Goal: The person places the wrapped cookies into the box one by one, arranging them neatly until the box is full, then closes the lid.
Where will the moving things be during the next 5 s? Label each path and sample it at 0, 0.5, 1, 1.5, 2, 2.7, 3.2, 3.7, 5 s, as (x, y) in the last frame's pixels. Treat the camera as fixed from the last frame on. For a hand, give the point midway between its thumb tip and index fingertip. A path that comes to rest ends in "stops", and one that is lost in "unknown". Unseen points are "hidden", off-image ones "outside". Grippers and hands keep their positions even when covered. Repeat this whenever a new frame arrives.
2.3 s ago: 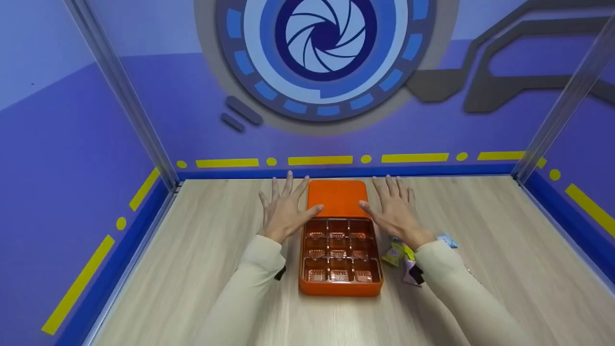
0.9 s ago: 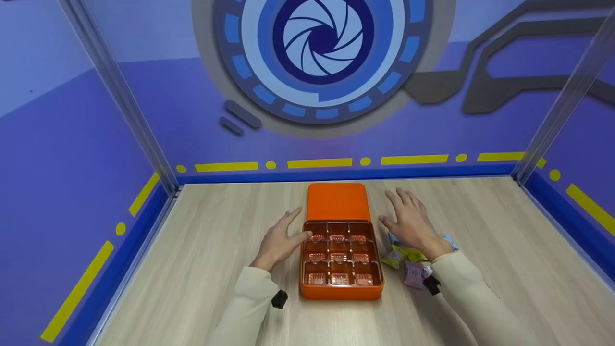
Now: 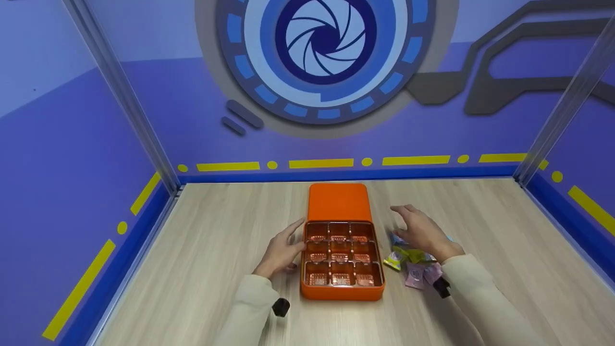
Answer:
blue wrapped cookie: (398, 239) (398, 239) (400, 237) (399, 237) (399, 236) (399, 228) (395, 226) (389, 223) (370, 227)
right hand: (394, 222) (400, 234) (400, 241) (399, 242) (401, 240) (398, 232) (397, 232) (391, 228) (375, 232)

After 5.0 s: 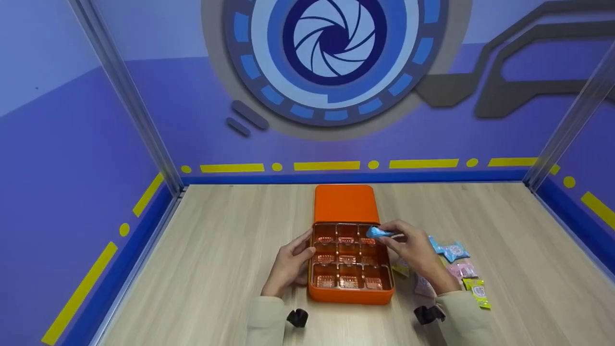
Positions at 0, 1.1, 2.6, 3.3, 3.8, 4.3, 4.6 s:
blue wrapped cookie: (379, 233) (364, 241) (331, 264) (327, 270) (327, 273) (325, 277) (324, 279)
right hand: (383, 237) (369, 246) (335, 268) (330, 273) (329, 275) stops

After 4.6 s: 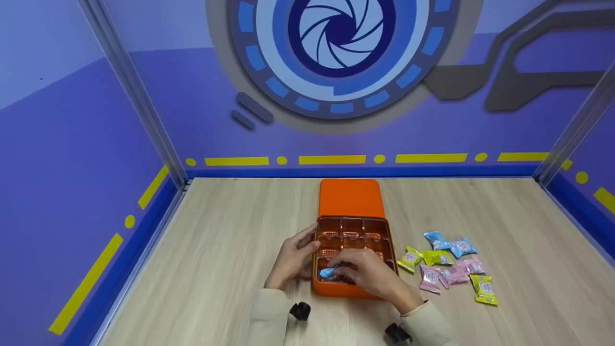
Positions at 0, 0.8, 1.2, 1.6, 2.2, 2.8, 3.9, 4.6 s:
right hand: (334, 273) (335, 269) (342, 260) (357, 250) (376, 239) (394, 232) (426, 225) (432, 234)

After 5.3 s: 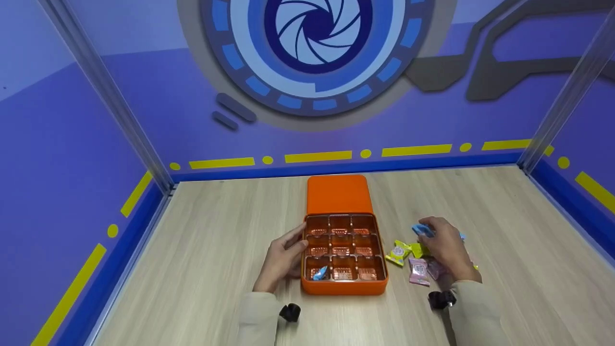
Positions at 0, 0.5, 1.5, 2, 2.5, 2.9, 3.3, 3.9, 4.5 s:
blue wrapped cookie: (423, 231) (422, 232) (424, 229) (423, 230) (423, 224) (422, 222) (412, 215) (400, 217) (387, 226)
right hand: (423, 233) (422, 235) (422, 233) (422, 234) (423, 227) (420, 225) (412, 219) (401, 220) (390, 230)

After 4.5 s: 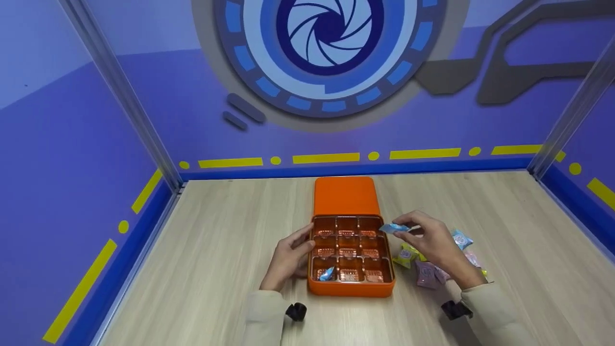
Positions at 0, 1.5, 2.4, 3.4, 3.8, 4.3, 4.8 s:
blue wrapped cookie: (395, 229) (360, 258) (352, 269) stops
right hand: (397, 233) (363, 261) (354, 271) (353, 275) (353, 274) (359, 266) (371, 257)

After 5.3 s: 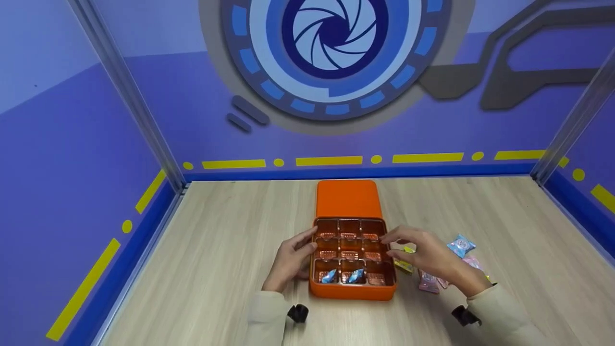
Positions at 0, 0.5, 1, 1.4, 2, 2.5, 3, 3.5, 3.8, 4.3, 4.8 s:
right hand: (387, 252) (397, 245) (413, 238) (423, 234) (441, 234) (455, 240) (459, 248) (461, 251) (457, 249) (460, 245) (458, 243)

